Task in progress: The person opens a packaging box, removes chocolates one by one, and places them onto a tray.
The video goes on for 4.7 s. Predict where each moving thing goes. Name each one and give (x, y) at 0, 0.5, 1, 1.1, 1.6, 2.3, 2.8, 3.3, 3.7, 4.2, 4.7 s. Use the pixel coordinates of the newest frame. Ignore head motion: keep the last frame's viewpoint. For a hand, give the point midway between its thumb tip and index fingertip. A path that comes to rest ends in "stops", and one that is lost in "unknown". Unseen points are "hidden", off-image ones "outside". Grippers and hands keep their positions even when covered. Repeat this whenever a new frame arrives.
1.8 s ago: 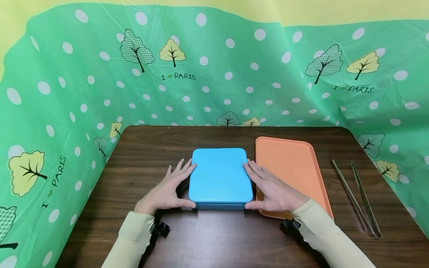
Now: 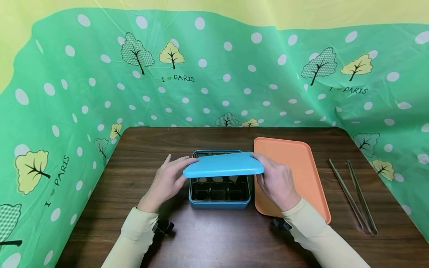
blue square box lid: (223, 165) (223, 162) (221, 163) (220, 164) (214, 165) (185, 163) (160, 165) (150, 170) (150, 173) (153, 177) (153, 179)
left hand: (200, 166) (198, 167) (198, 161) (198, 161) (193, 161) (164, 158) (141, 160) (133, 165) (133, 169) (137, 173) (136, 174)
right hand: (260, 159) (262, 165) (253, 157) (252, 160) (246, 161) (218, 160) (192, 161) (181, 165) (178, 182) (177, 190) (176, 188)

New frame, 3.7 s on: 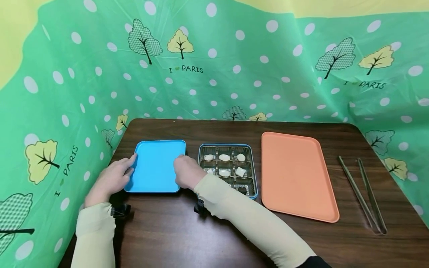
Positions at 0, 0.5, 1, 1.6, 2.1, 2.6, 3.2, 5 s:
metal tongs: (364, 196) (364, 196) (364, 196) (364, 196) (364, 196) (364, 196) hidden (366, 184)
left hand: (140, 162) (144, 165) (143, 167) (158, 159) (197, 165) (209, 168) stops
right hand: (185, 176) (184, 184) (183, 182) (177, 166) (209, 160) (259, 153) (328, 161) (392, 204)

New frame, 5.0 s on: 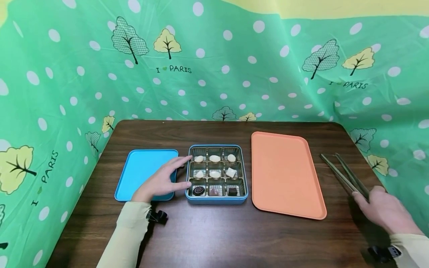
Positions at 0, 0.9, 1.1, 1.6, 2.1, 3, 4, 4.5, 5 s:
metal tongs: (351, 181) (318, 158) (304, 156) (261, 159) (234, 153) (221, 148) (216, 147) stops
right hand: (375, 199) (339, 169) (325, 167) (280, 166) (255, 155) (237, 146) (228, 146) stops

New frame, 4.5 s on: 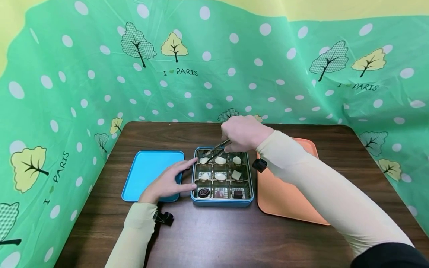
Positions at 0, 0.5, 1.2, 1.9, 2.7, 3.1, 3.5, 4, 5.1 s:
metal tongs: (219, 150) (220, 150) (220, 150) (224, 152) (230, 149) (240, 144) (253, 142) (283, 142) (299, 147)
oval white chocolate: (204, 161) (204, 161) (204, 161) (204, 160) (205, 156) (209, 150) (220, 146) (247, 144) (269, 153)
right hand: (231, 147) (231, 148) (232, 151) (239, 150) (247, 149) (256, 145) (270, 144) (298, 145) (318, 149)

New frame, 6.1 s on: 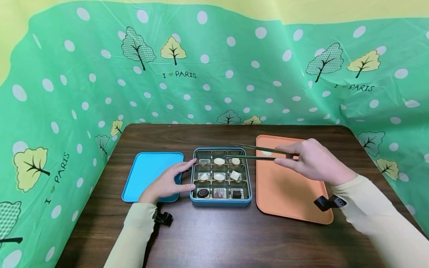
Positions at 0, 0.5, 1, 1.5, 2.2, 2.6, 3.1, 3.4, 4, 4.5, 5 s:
metal tongs: (262, 153) (249, 157) (243, 157) (241, 156) (238, 156) (237, 155) (237, 156) (239, 157) (242, 156) (247, 154) (259, 149)
oval white chocolate: (219, 161) (219, 161) (219, 161) (219, 161) (219, 160) (219, 160) (219, 159) (219, 160) (221, 158) (223, 155) (231, 148)
right hand: (281, 158) (267, 161) (268, 164) (256, 160) (252, 160) (252, 161) (252, 162) (252, 161) (257, 159) (268, 161) (276, 153)

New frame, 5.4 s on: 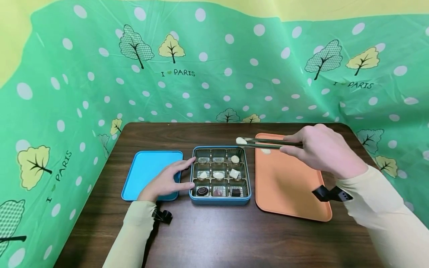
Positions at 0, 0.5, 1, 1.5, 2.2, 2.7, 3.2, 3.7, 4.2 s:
metal tongs: (271, 144) (294, 148) (312, 154) (318, 155) (300, 152) (288, 152) (274, 154) (266, 158) (261, 159)
oval white chocolate: (241, 141) (263, 145) (283, 151) (286, 154) (286, 154) (286, 154) (286, 154) hidden hidden
right hand: (288, 146) (310, 151) (329, 158) (336, 157) (319, 153) (307, 155) (292, 163) (283, 162) (278, 166)

